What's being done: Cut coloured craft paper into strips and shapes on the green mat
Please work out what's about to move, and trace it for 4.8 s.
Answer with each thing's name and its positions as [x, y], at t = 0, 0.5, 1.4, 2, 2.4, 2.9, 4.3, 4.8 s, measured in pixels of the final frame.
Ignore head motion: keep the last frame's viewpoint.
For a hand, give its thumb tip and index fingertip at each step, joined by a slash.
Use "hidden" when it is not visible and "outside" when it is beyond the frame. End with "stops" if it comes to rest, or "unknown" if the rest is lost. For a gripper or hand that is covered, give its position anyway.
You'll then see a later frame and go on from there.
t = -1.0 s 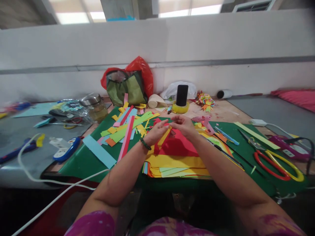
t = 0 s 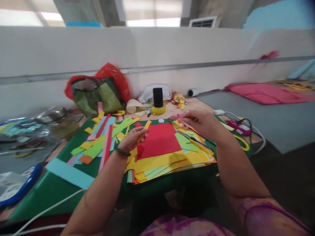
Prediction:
yellow paper strip: [145, 129] [151, 129] [152, 129] [155, 137] [157, 139] [163, 146] [150, 137] [154, 139]
yellow utility knife: [197, 142] [204, 135] [177, 150] [179, 151] [179, 153] [197, 127] [182, 142] [182, 142]
left hand: [151, 129]/[147, 133] [153, 131]/[150, 135] [153, 133]/[151, 134] [158, 139]/[155, 142] [160, 142]/[156, 148] [165, 148]/[158, 153] [157, 137]/[154, 135] [160, 138]/[155, 139]
right hand: [183, 119]/[183, 122] [202, 141]/[204, 142] [179, 151]/[180, 164] [175, 153]/[179, 163] [176, 154]/[182, 165] [178, 143]/[185, 141] [214, 136]/[213, 135] [236, 136]/[237, 129]

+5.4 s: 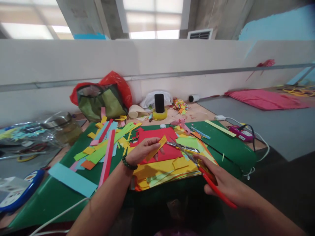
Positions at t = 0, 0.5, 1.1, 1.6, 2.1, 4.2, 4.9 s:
yellow paper strip: [157, 147] [158, 149] [158, 151] [157, 153] [140, 145] hidden [141, 155]
red and yellow handled scissors: [202, 169] [196, 170] [196, 170] [197, 169] [222, 143] [225, 148] [225, 148]
left hand: [164, 145]/[163, 147] [166, 147]/[164, 150] [166, 149]/[166, 150] [166, 150]/[165, 151] [151, 133]/[147, 133] unknown
right hand: [203, 187]/[192, 156] [197, 187]/[185, 161] [193, 185]/[185, 162] [192, 178]/[186, 162] [220, 142]/[224, 139] [137, 143]/[144, 141] [150, 139]/[147, 136]

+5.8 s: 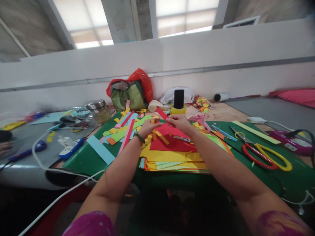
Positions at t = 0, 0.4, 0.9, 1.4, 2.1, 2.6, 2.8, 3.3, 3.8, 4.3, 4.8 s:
red paper strip: [162, 115] [159, 117] [164, 122] [163, 121] [162, 126] stops
left hand: [164, 123]/[160, 121] [160, 116]/[159, 121] [167, 126]/[163, 127] [162, 125]/[160, 123] [159, 117]/[161, 127] [167, 130]/[165, 132] [168, 131]/[166, 133] [164, 133]/[162, 135] [168, 133]/[166, 136] [167, 132]/[166, 134] [169, 131]/[166, 133]
right hand: [165, 117]/[166, 123] [161, 124]/[161, 127] [163, 121]/[167, 123] [167, 122]/[168, 120] [169, 124]/[167, 122] [167, 121]/[165, 123] [164, 124]/[166, 125] [165, 128]/[168, 124] [163, 130]/[165, 128] stops

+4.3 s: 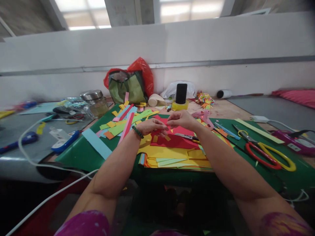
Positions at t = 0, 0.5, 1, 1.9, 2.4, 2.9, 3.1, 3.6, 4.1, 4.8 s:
red and yellow handled scissors: [259, 150] [259, 150] [259, 150] [255, 147] [286, 142] [240, 169] [228, 171] [191, 134] [195, 125] [217, 152]
red paper strip: [163, 121] [164, 121] [167, 123] [166, 122] [166, 125] [166, 133] [165, 134] [172, 135] [172, 120] [163, 116]
left hand: [169, 128]/[167, 130] [170, 127]/[168, 129] [167, 126]/[164, 128] [169, 124]/[167, 128] [170, 127]/[166, 129] [171, 138]/[169, 139] [172, 142]/[170, 141] [179, 144]/[178, 144] [180, 123]/[178, 126] [175, 121]/[174, 123]
right hand: [165, 125]/[168, 123] [166, 126]/[168, 121] [172, 121]/[174, 116] [220, 128]/[222, 128] [265, 134]/[266, 135] [232, 176]/[219, 156] [213, 178]/[204, 159] [178, 142]/[181, 134] [180, 127]/[185, 119] [204, 151]/[200, 147]

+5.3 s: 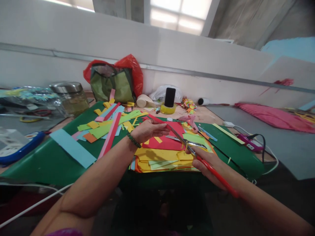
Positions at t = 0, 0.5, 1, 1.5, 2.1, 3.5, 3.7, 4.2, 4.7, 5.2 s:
red and yellow handled scissors: [198, 157] [195, 156] [194, 155] [194, 155] [194, 155] [198, 159] [198, 158] [198, 158] [199, 158] [220, 141]
red paper strip: [157, 121] [158, 122] [157, 121] [157, 122] [158, 122] [161, 123] [162, 123] [162, 124] [163, 124] [160, 121]
right hand: [190, 158]/[183, 149] [188, 156]/[182, 149] [187, 157]/[181, 150] [187, 157]/[181, 152] [188, 157]/[183, 156] [190, 156]/[187, 157] [189, 156]/[187, 157] [189, 154]/[187, 158] [189, 154]/[187, 159] [215, 139]/[215, 135]

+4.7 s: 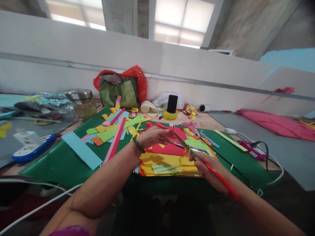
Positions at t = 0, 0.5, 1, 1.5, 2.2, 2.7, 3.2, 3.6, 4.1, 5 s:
yellow paper strip: [151, 143] [151, 143] [151, 143] [151, 143] [151, 143] [151, 143] [151, 143] [151, 143] [160, 132] [162, 122]
red and yellow handled scissors: [201, 162] [221, 147] [223, 149] [225, 152] stops
red paper strip: [166, 129] [164, 126] [167, 129] [166, 129] [169, 129] [169, 132] [160, 124] [152, 122] [154, 127] [161, 126]
left hand: [173, 130]/[175, 135] [172, 128]/[170, 134] [169, 139]/[167, 142] [173, 133]/[170, 138] [173, 134]/[170, 137] [170, 143]/[168, 143] [165, 124]/[159, 125] [155, 119]/[151, 120] [159, 123]/[154, 121] [167, 121]/[163, 127]
right hand: [192, 159]/[189, 164] [217, 145]/[217, 142] unknown

